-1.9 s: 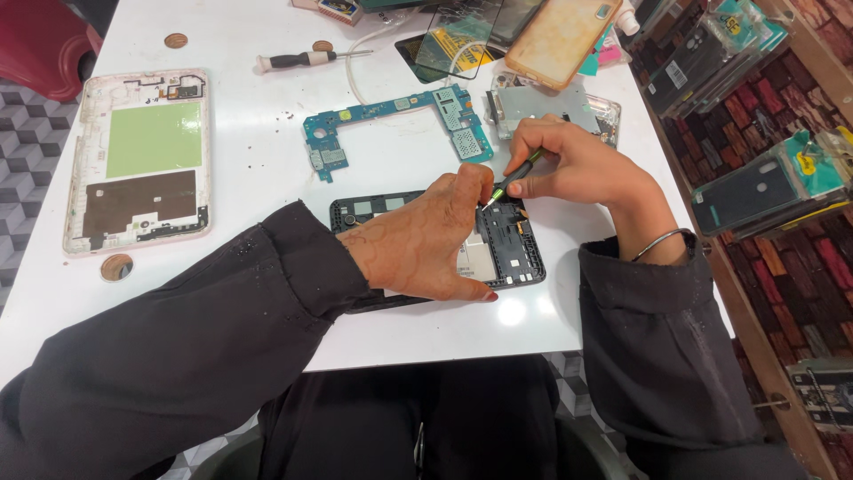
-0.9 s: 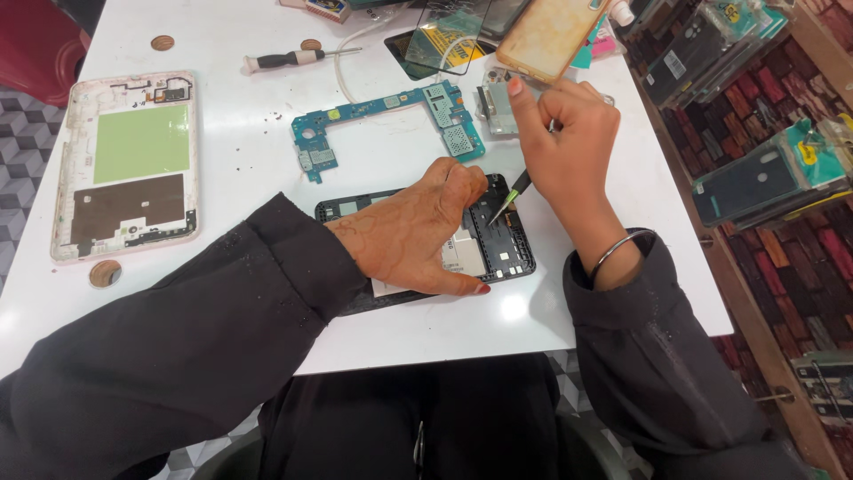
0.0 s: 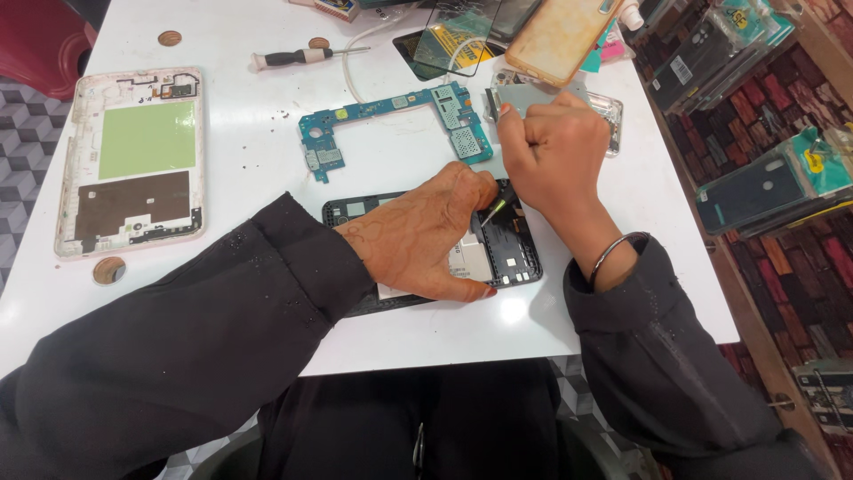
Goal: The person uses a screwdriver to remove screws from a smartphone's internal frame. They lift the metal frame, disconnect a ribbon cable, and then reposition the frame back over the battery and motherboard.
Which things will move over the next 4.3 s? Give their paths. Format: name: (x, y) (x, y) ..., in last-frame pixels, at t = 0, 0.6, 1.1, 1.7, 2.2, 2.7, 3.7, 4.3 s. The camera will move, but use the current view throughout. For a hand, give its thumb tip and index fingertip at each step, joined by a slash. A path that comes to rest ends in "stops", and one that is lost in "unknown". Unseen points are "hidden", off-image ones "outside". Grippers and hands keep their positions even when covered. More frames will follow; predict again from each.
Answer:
green and black screwdriver: (503, 200) (500, 223) (500, 221) (507, 209) (523, 193) (516, 197) (506, 157) (497, 163)
black device frame with white battery: (453, 247) (444, 239) (442, 238) (442, 245) (446, 245) (446, 243) (421, 236) (418, 238)
left hand: (483, 290)/(483, 200) (478, 278)/(477, 200) (476, 285)/(466, 236) (478, 288)/(482, 241) (480, 284)/(477, 245) (481, 284)/(476, 243) (415, 299)/(417, 199) (412, 305)/(404, 193)
right hand: (509, 108)/(525, 154) (486, 133)/(503, 168) (487, 141)/(507, 175) (502, 128)/(512, 166) (534, 110)/(548, 151) (519, 114)/(533, 153) (517, 118)/(530, 117) (492, 191)/(490, 154)

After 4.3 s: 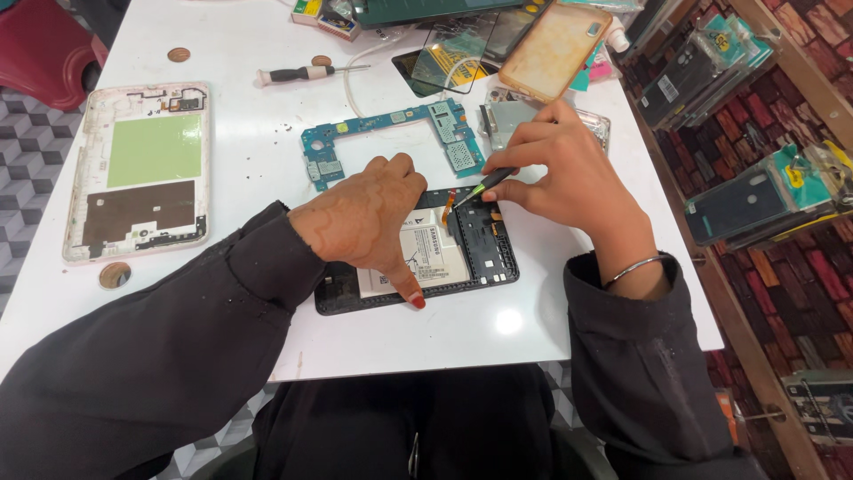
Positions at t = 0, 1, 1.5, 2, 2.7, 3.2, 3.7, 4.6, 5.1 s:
green and black screwdriver: (496, 177) (507, 183) (506, 182) (504, 181) (490, 175) (481, 170) (483, 175) (495, 174) (534, 174)
black device frame with white battery: (420, 249) (422, 253) (423, 253) (423, 253) (427, 255) (428, 254) (430, 258) stops
left hand: (413, 314)/(406, 206) (422, 313)/(438, 194) (419, 314)/(447, 204) (417, 311)/(450, 199) (430, 312)/(447, 196) (432, 310)/(443, 198) (430, 315)/(442, 205) (428, 324)/(469, 222) (425, 323)/(470, 226)
right hand: (491, 204)/(489, 168) (485, 204)/(496, 186) (485, 200)/(493, 184) (483, 199)/(493, 184) (487, 189)/(486, 167) (482, 181)/(480, 167) (472, 182)/(483, 182) (474, 183)/(489, 185) (522, 181)/(534, 178)

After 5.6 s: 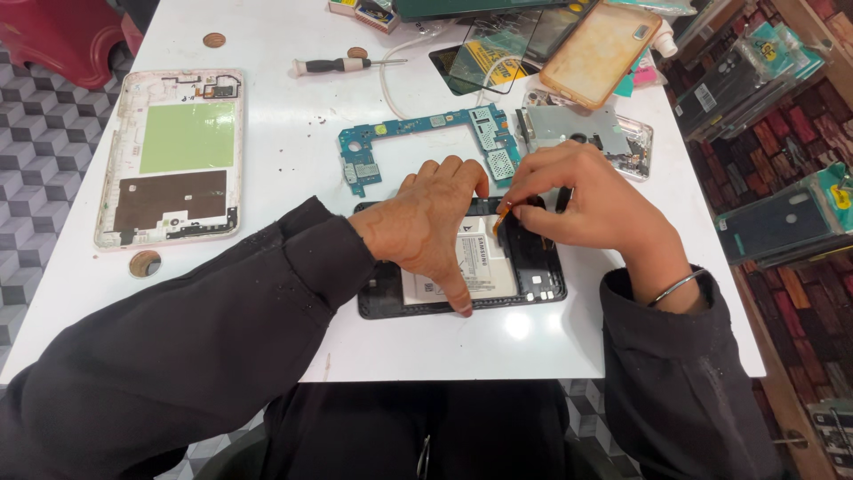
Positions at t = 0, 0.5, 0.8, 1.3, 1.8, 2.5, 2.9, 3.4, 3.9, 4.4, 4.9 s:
black device frame with white battery: (464, 256) (459, 255) (457, 255) (440, 259) (441, 260) (441, 258) (427, 261) (442, 278) (442, 287) (441, 279) (447, 274)
left hand: (463, 315)/(479, 202) (409, 202)/(410, 191) (366, 246)/(356, 209) (367, 256)/(350, 215) (368, 257)/(353, 213) (370, 255)/(353, 211) (367, 258)/(368, 209) (366, 252)/(367, 206) (364, 246)/(366, 206) (375, 257)/(357, 211) (376, 257)/(359, 217)
right hand: (521, 213)/(509, 204) (511, 212)/(506, 203) (482, 206)/(480, 191) (417, 319)/(395, 251) (417, 318)/(405, 251) (407, 311)/(404, 249) (386, 312)/(391, 257) (376, 290)/(382, 261) (369, 263)/(378, 256) (386, 245)/(397, 240) (407, 248)/(404, 244)

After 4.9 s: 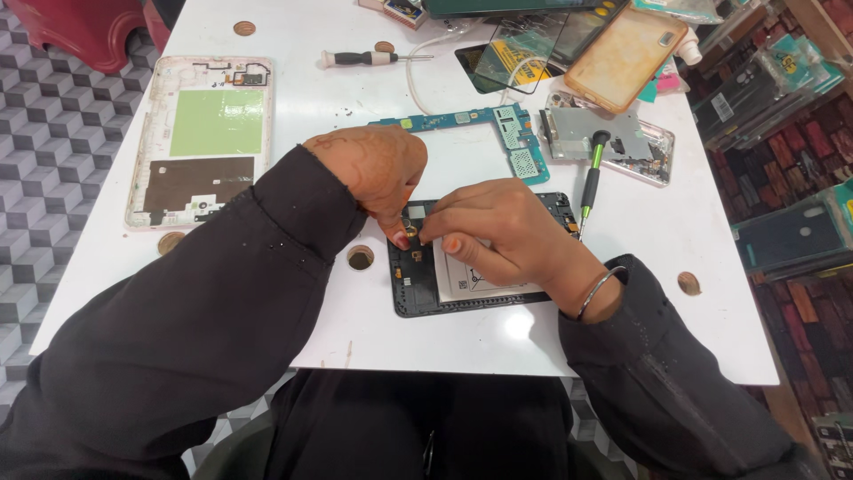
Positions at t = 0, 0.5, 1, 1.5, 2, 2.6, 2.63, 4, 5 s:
blue U-shaped motherboard: (456, 119) (456, 119) (456, 119) (456, 119) (456, 119) (460, 108) (460, 107) (469, 74) (484, 171)
black device frame with white battery: (469, 271) (467, 283) (469, 283) (477, 267) (477, 266) (473, 277) (472, 277) (461, 247) (464, 244)
left hand: (396, 251)/(381, 210) (395, 251)/(381, 211) (394, 251)/(378, 210) (346, 122)/(314, 79) (374, 146)/(368, 70) (394, 193)/(399, 112) (396, 189)/(401, 112) (408, 79)/(418, 81) (399, 185)/(411, 154)
right hand: (436, 243)/(429, 239) (409, 255)/(422, 253) (416, 256)/(438, 250) (432, 236)/(410, 180) (418, 237)/(396, 141) (436, 238)/(397, 151) (437, 237)/(397, 150) (425, 228)/(450, 220) (512, 160)/(505, 159)

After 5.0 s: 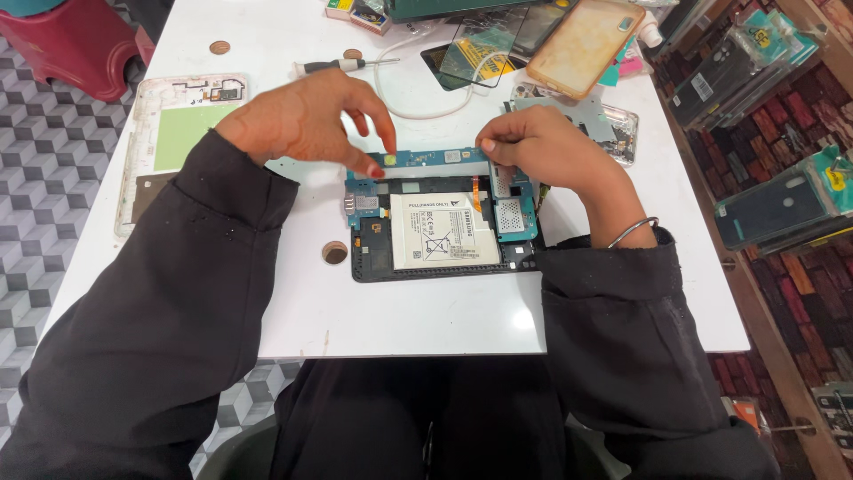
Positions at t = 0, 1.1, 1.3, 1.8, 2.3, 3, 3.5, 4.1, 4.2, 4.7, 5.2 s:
green and black screwdriver: (544, 193) (544, 193) (544, 193) (544, 193) (544, 193) (544, 193) (544, 193) (571, 190) (582, 191) (597, 195) (599, 205)
blue U-shaped motherboard: (441, 157) (435, 177) (434, 177) (433, 178) (434, 181) (432, 189) (432, 189) (435, 189) (436, 189) (436, 187) (515, 193)
left hand: (375, 181)/(384, 151) (376, 229)/(388, 209) (376, 227)/(377, 201) (367, 222)/(367, 205) (386, 218)/(384, 207) (387, 224)/(378, 186) (387, 223)/(381, 182) (389, 224)/(397, 180) (390, 223)/(399, 181) (392, 225)/(406, 177) (510, 283)/(510, 160)
right hand: (484, 149)/(478, 149) (478, 176)/(458, 161) (474, 179)/(459, 163) (475, 179)/(456, 164) (478, 179)/(459, 166) (479, 189)/(460, 174) (489, 188)/(472, 170) (567, 213)/(540, 182) (582, 211)/(562, 183) (603, 219)/(570, 196) (554, 193)/(534, 163)

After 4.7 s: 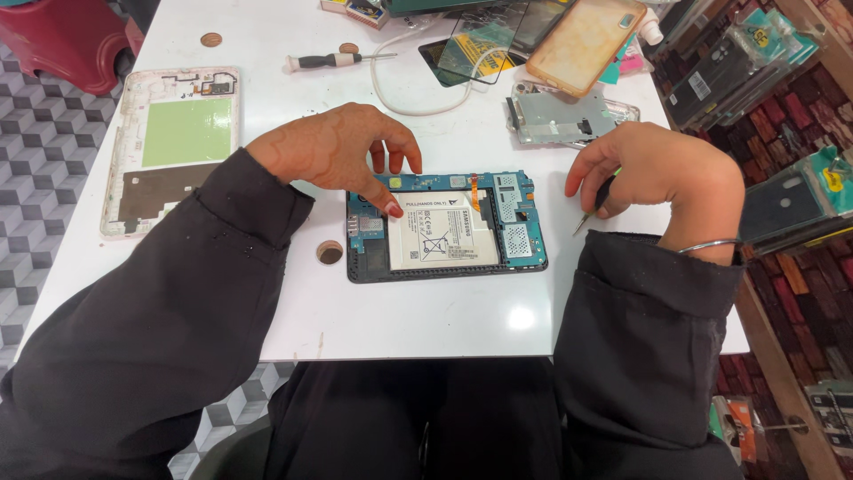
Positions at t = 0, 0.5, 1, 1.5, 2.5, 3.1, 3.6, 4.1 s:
blue U-shaped motherboard: (441, 183) (517, 191) (439, 178) (438, 177) (446, 179) stops
left hand: (396, 221)/(409, 174) (514, 280)/(515, 157) (546, 263)/(530, 162) (550, 252)/(521, 152) (345, 184)/(340, 156) (349, 199)/(346, 172) (348, 198)/(349, 174) (357, 207)/(360, 178)
right hand: (607, 218)/(574, 194) (559, 191)/(539, 160) (568, 190)/(550, 160) (555, 203)/(545, 173) (556, 199)/(543, 177) (543, 210)/(544, 199) (540, 218)/(543, 202) (539, 222)/(543, 206)

